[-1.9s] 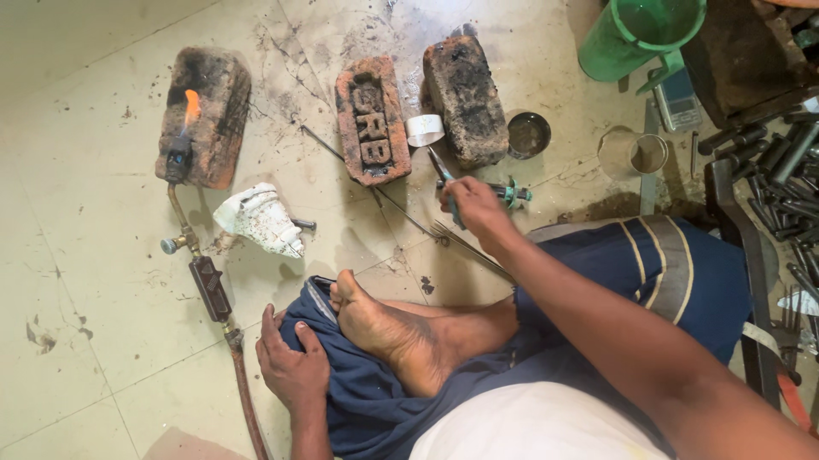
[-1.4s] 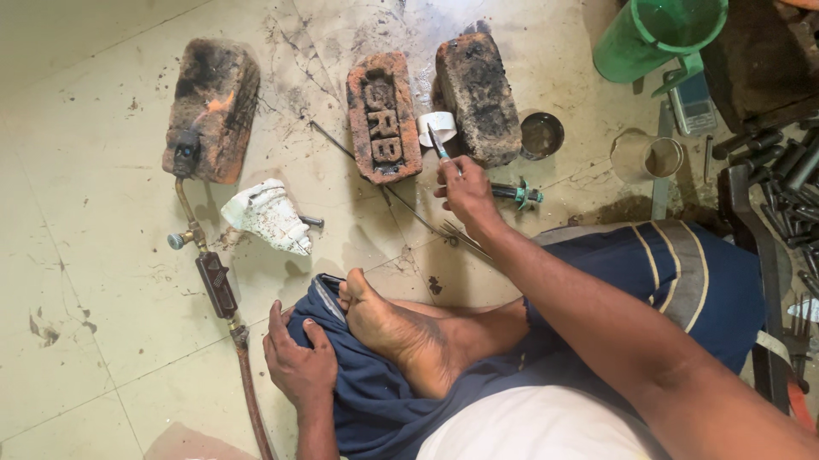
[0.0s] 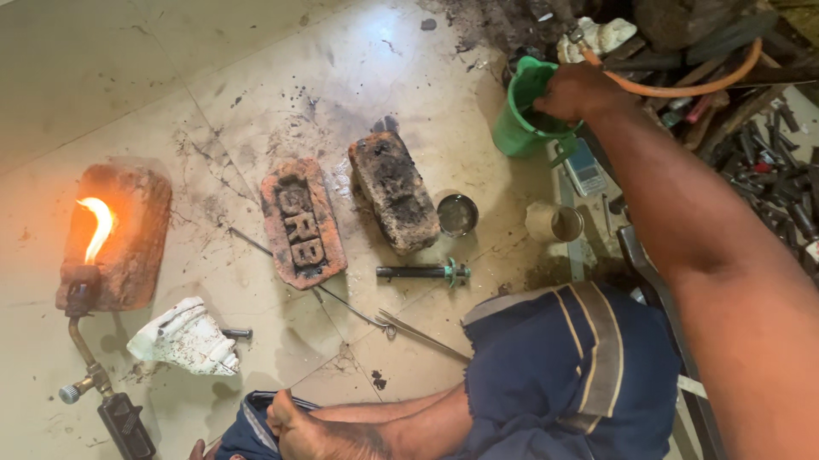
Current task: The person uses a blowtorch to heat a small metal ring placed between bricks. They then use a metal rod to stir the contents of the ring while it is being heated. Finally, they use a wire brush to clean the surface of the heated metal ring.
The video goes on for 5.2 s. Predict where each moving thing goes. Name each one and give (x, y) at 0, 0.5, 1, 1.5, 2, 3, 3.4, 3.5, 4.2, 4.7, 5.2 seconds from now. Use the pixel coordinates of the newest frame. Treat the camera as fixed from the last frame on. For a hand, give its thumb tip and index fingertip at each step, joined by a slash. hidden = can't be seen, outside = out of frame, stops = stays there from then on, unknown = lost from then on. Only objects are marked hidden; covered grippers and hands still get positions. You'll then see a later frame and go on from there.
wide silver metal ring band: (520, 112) (535, 103) (503, 321) (581, 396) (603, 432) (500, 302) (489, 304) (482, 300) (530, 266) (633, 232) (623, 231)
teal-handled pliers: (548, 116) (547, 90) (540, 345) (626, 442) outside (484, 301) stops
long slim steel hammer: hidden hidden hidden hidden hidden hidden (760, 443) (751, 429) (758, 425) (754, 390) (703, 242)
right hand: (534, 103)/(557, 109) (548, 86)/(566, 76) (558, 329)/(559, 320) outside/(617, 445) outside (559, 259)/(549, 252) (776, 406)/(764, 414) outside (747, 408)/(762, 393) (753, 398)/(756, 397) (711, 259)/(711, 234)

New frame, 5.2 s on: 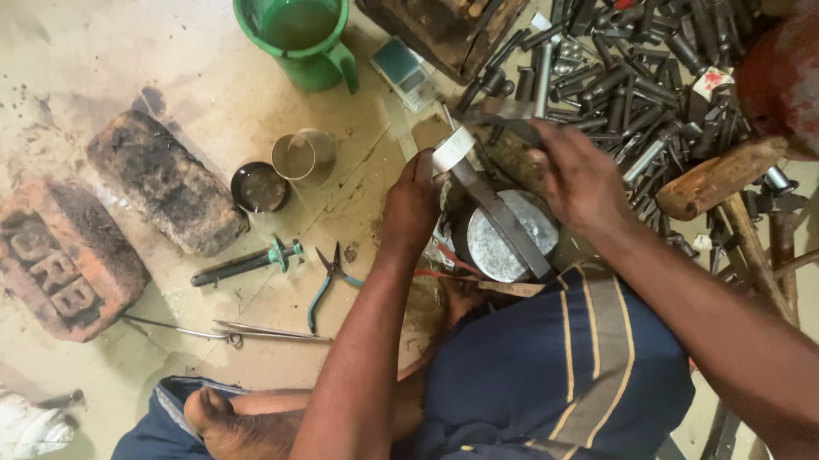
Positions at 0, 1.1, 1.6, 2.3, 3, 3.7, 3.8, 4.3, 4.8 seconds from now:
wide silver metal ring band: (453, 149) (460, 144) (461, 146) (463, 153) (458, 170) (450, 182) (458, 141) (454, 140) (457, 161)
long slim steel hammer: (531, 134) (514, 130) (512, 138) (526, 138) (528, 167) (513, 180) (513, 160) (514, 156) (508, 169)
left hand: (444, 180)/(429, 156) (439, 191)/(433, 166) (439, 190)/(432, 167) (447, 190)/(433, 157) (449, 186)/(436, 149) (445, 187)/(433, 159) (440, 208)/(431, 188) (444, 202)/(430, 178) (446, 208)/(439, 173)
right hand: (546, 154)/(530, 124) (527, 177)/(521, 144) (535, 179)/(527, 148) (521, 180)/(525, 143) (528, 173)/(519, 134) (533, 185)/(526, 151) (532, 212)/(525, 182) (535, 193)/(526, 163) (530, 208)/(513, 175)

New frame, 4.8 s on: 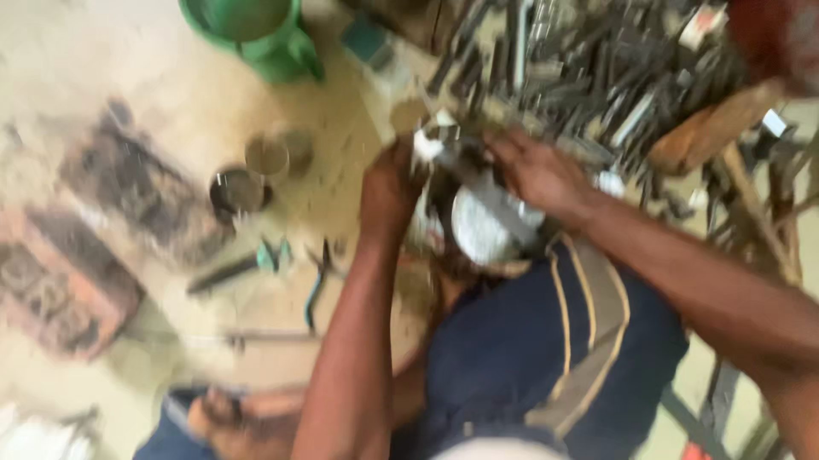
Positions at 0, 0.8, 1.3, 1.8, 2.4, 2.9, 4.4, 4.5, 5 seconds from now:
wide silver metal ring band: (433, 138) (426, 168) (427, 170) (422, 167) (419, 155) (428, 131) (430, 140) (428, 135) (428, 129)
long slim steel hammer: (484, 141) (487, 162) (487, 162) (476, 160) (470, 157) (475, 137) (507, 131) (482, 145) (484, 141)
left hand: (427, 188)/(415, 153) (424, 174)/(408, 145) (422, 172)/(406, 145) (424, 174)/(411, 140) (420, 176)/(405, 151) (420, 184)/(411, 154) (420, 180)/(402, 145) (420, 188)/(404, 159) (422, 195)/(407, 172)
right hand: (512, 178)/(489, 147) (518, 167)/(498, 128) (524, 166)/(510, 128) (501, 166)/(486, 144) (507, 174)/(491, 147) (501, 171)/(491, 139) (509, 161)/(510, 158) (510, 186)/(499, 158) (509, 194)/(496, 164)

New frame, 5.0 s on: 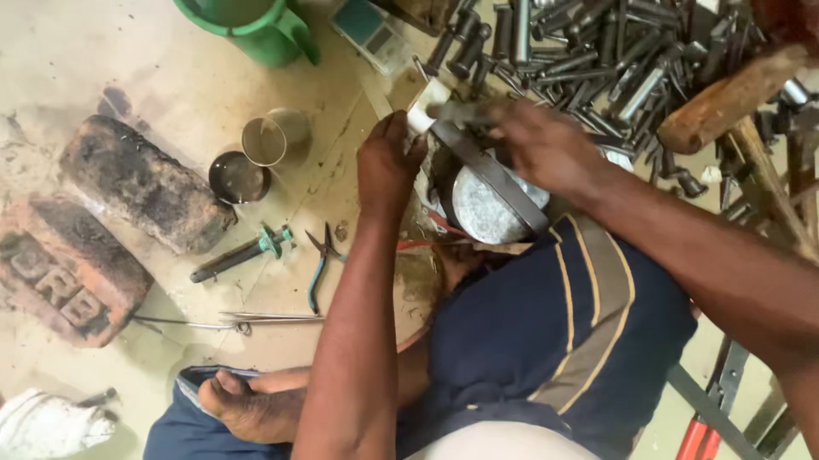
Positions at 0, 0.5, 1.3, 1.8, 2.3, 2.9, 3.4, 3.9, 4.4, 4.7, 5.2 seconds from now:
wide silver metal ring band: (429, 106) (402, 130) (387, 434) outside outside outside outside outside outside outside outside
long slim steel hammer: (486, 116) (533, 100) (589, 121) stops
left hand: (423, 174)/(408, 151) (398, 180)/(382, 155) outside outside outside outside outside outside outside outside outside
right hand: (512, 170)/(498, 139) (554, 147)/(550, 125) outside/(378, 377) outside outside outside outside outside outside outside outside/(367, 451)

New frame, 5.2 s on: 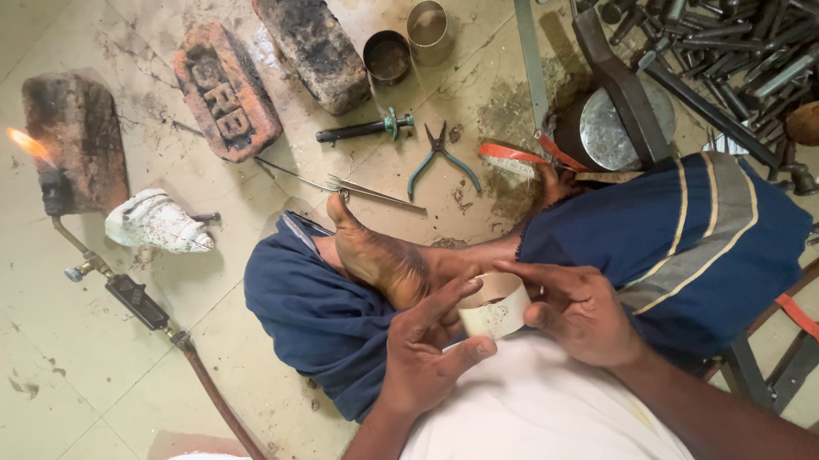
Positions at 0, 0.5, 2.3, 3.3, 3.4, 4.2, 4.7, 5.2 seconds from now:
wide silver metal ring band: (493, 305) (489, 306) (221, 301) (216, 342) (218, 341) (219, 368) (218, 330) (275, 282)
long flat iron stake bar: (623, 92) (623, 92) (623, 92) outside outside outside (654, 112) (637, 112)
left hand: (491, 348)/(475, 280) (488, 332)/(473, 282) (266, 318)/(273, 313) (233, 348)/(236, 343) (236, 348)/(238, 342) (260, 346)/(262, 347) (268, 328)/(264, 324) (329, 273)/(320, 262)
right hand: (524, 314)/(505, 265) (513, 319)/(502, 269) outside outside outside outside (690, 334)/(681, 292) (663, 326)/(652, 275)

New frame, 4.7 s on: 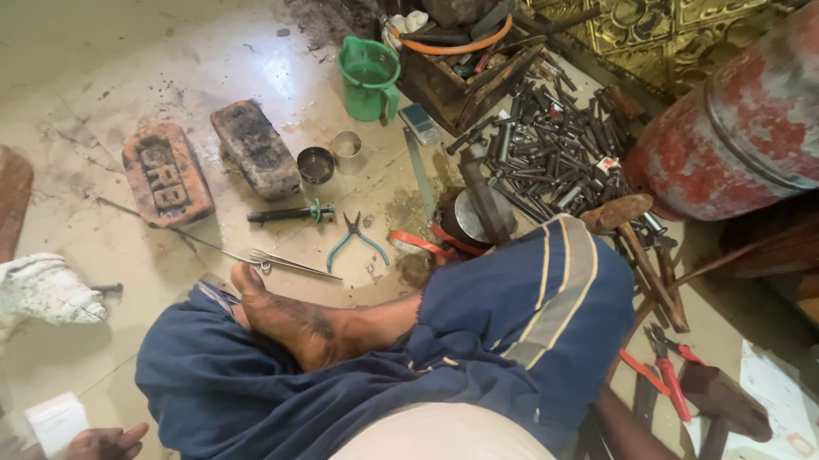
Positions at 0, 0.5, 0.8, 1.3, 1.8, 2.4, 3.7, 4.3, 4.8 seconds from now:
wide silver metal ring band: (58, 423) (164, 346) (276, 276) (443, 172) (463, 140) (461, 169) (458, 148) (463, 154) (465, 153)
small dark hammer: hidden hidden hidden (563, 210) (565, 167) (566, 104) (489, 135) (496, 144) (489, 138)
left hand: (132, 417)/(126, 415) (230, 336)/(220, 327) (306, 265)/(296, 249) (435, 188)/(437, 159) (467, 153)/(466, 130) (467, 177)/(442, 137) (463, 160)/(452, 136) (455, 170)/(449, 147) (453, 173)/(450, 150)
right hand: (532, 345)/(521, 319) (517, 349)/(503, 315) (502, 350)/(495, 315) (564, 229)/(568, 208) (514, 207)/(509, 193) (558, 121)/(558, 119) (468, 152)/(480, 151) (507, 167)/(508, 137) (512, 172)/(504, 129)

